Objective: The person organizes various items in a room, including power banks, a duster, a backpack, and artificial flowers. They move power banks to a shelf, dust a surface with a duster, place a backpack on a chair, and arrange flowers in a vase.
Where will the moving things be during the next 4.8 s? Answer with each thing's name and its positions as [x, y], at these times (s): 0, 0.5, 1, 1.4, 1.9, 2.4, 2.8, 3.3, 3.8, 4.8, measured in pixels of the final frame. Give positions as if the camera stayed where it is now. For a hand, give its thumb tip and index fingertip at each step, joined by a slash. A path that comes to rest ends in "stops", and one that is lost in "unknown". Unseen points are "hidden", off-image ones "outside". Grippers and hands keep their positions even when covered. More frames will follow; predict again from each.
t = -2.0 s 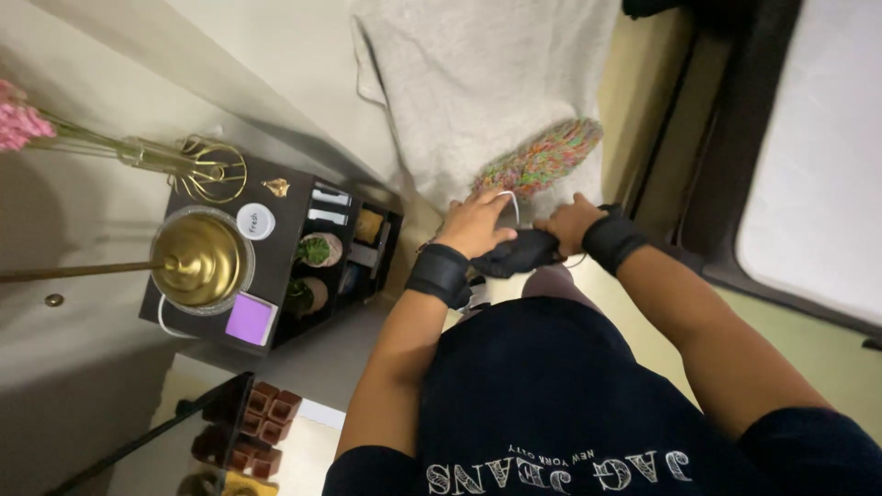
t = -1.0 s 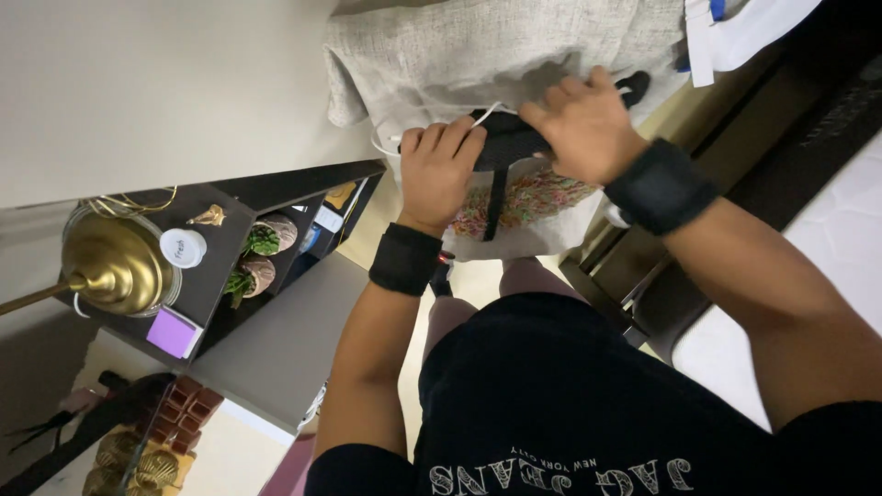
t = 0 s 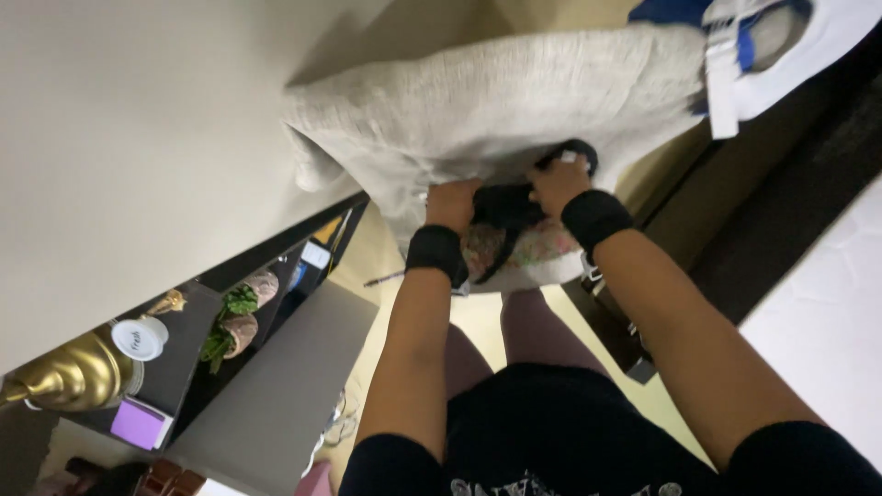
black waist bag with white cable: [506, 204] [491, 193] [491, 193] [491, 193] [491, 193] [491, 193] [491, 193] [491, 193] [491, 193] hidden
left hand: [469, 198]/[482, 184] [470, 236]/[471, 230] [491, 283]/[497, 271] [496, 277]/[497, 249] [460, 266]/[456, 247] [426, 321]/[419, 311] [388, 401]/[391, 389] [379, 483]/[378, 464] outside outside
right hand: [533, 203]/[534, 181] [554, 242]/[546, 230] [552, 274]/[570, 281] [568, 281]/[547, 270] [567, 265]/[548, 255] [559, 272]/[556, 259] [498, 344]/[485, 334] [491, 399]/[482, 390] [493, 450]/[501, 430] outside

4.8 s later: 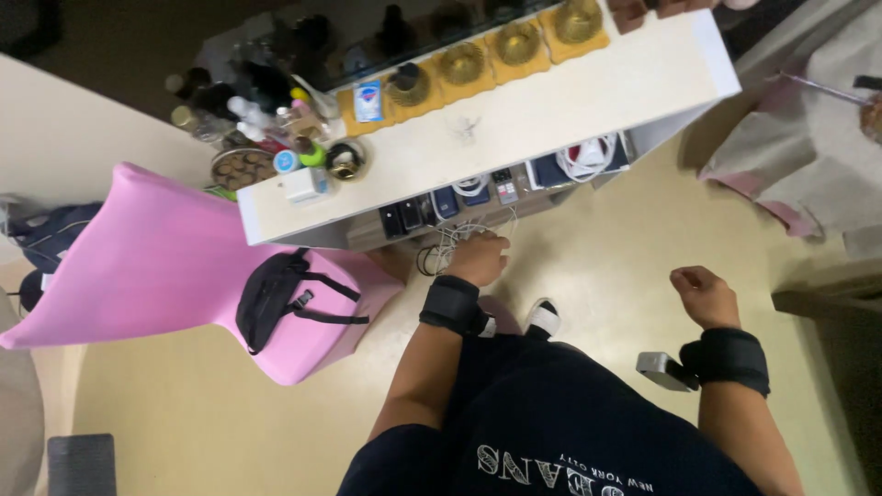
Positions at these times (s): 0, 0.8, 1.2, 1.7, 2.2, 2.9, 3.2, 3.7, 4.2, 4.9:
black waist bag with buckle straps: [271, 298] [271, 298] [271, 298] [271, 298] [271, 298] [263, 284] [277, 284] [260, 294] [244, 328] [261, 332]
left hand: [506, 263]/[506, 248] [311, 308]/[315, 298] [304, 337]/[306, 328] [277, 346]/[277, 328] [246, 325]/[252, 313] [242, 323]/[246, 319] [251, 300]/[252, 296] [228, 314]/[232, 313] [199, 346]/[207, 343] [189, 350]/[200, 347]
right hand: [674, 275]/[679, 273] [404, 291]/[417, 285] [385, 320]/[413, 300] [347, 332]/[374, 306] [322, 343]/[338, 334] [315, 351]/[327, 344] [317, 360]/[328, 353] [326, 352]/[336, 345] [281, 341]/[300, 325] [308, 333]/[318, 334]

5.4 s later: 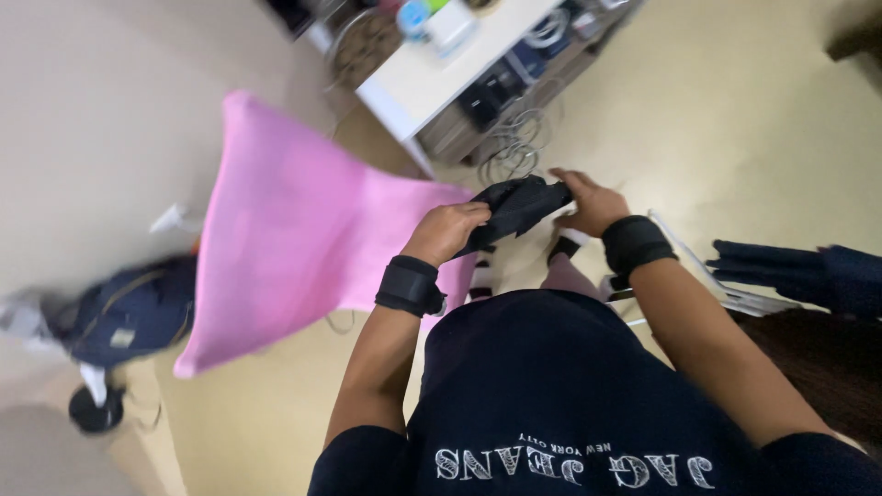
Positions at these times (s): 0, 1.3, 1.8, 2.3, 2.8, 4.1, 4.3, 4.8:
black waist bag with buckle straps: [517, 208] outside outside outside outside outside outside outside
left hand: [476, 224]/[486, 219] outside outside outside outside outside outside outside
right hand: [558, 221]/[553, 171] outside/[878, 6] outside outside outside outside outside outside

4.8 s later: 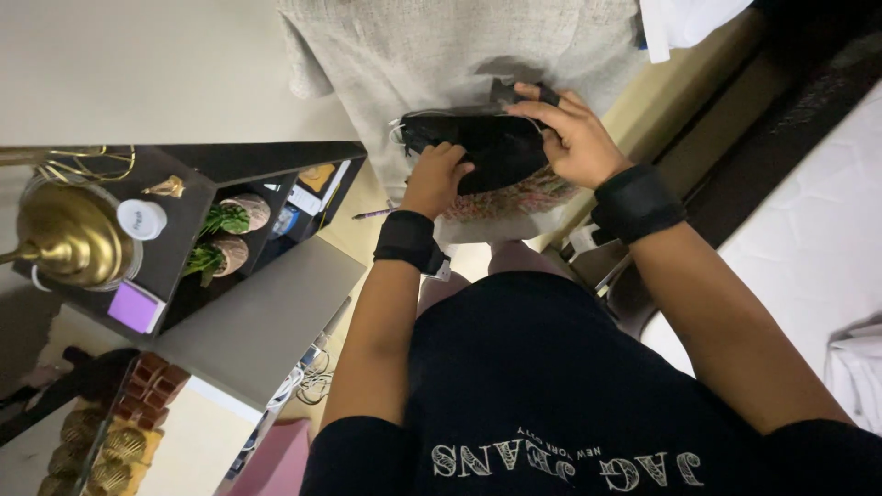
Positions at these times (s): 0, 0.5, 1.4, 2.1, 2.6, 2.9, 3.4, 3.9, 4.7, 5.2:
black waist bag with buckle straps: [496, 161] [485, 146] [461, 120] [465, 111] stops
left hand: [468, 166]/[461, 162] [454, 150]/[446, 143] [427, 168]/[436, 146] [440, 221]/[440, 219] [501, 289]/[504, 281] [557, 351]/[560, 346] outside outside outside outside
right hand: [554, 138]/[513, 113] [611, 115]/[602, 73] [521, 136]/[507, 112] [572, 260]/[572, 257] [615, 360]/[601, 367] [634, 416]/[648, 408] outside outside outside outside

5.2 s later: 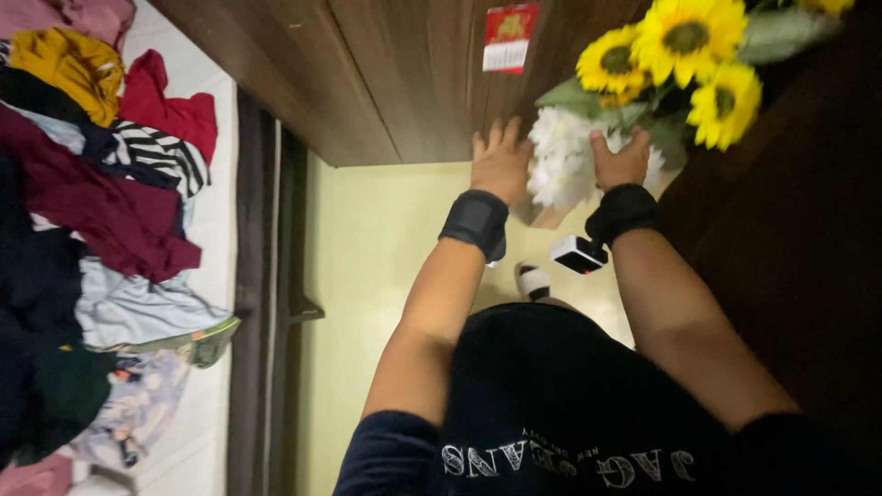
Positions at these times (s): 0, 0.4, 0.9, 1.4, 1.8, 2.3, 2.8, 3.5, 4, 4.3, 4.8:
vase of artificial sunflowers and white flowers: [620, 117] [620, 117] [618, 136] [607, 137] [612, 124] [634, 91] [302, 276] outside outside outside outside
left hand: [524, 178]/[529, 152] [563, 180]/[564, 167] [576, 163]/[571, 174] [560, 174]/[556, 178] [562, 172]/[559, 177] [567, 167]/[566, 170] [365, 345]/[369, 345] outside outside outside outside
right hand: [593, 133]/[636, 128] [613, 132]/[648, 113] [626, 124]/[643, 104] [619, 135]/[621, 117] [625, 128]/[626, 124] [635, 118]/[644, 104] [340, 288]/[324, 273] outside outside outside outside

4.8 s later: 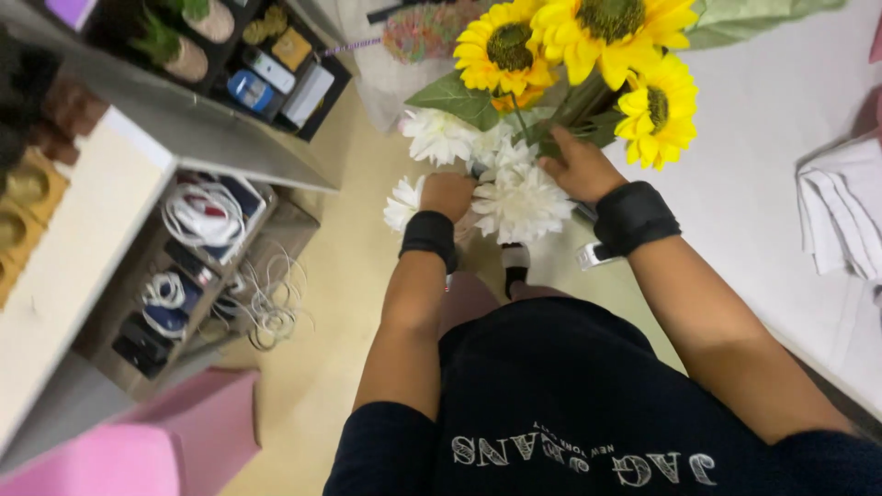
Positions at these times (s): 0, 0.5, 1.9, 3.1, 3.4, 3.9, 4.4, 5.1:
multicolored duster with purple handle: [425, 30] [425, 30] [425, 30] [425, 30] [425, 30] [432, 35] outside outside
vase of artificial sunflowers and white flowers: [531, 121] [565, 50] [594, 23] [602, 17] stops
left hand: [466, 191]/[468, 192] [497, 108]/[497, 110] [525, 54]/[538, 40] [380, 84]/[373, 64] [375, 70]/[368, 46] [365, 101]/[363, 104] [310, 75]/[308, 53] [335, 95]/[331, 80]
right hand: [540, 161]/[549, 121] [546, 88]/[564, 43] [589, 58]/[601, 60] [535, 102]/[545, 90] [520, 105]/[527, 92] [509, 110]/[513, 99] [602, 41]/[630, 13] [610, 46]/outside

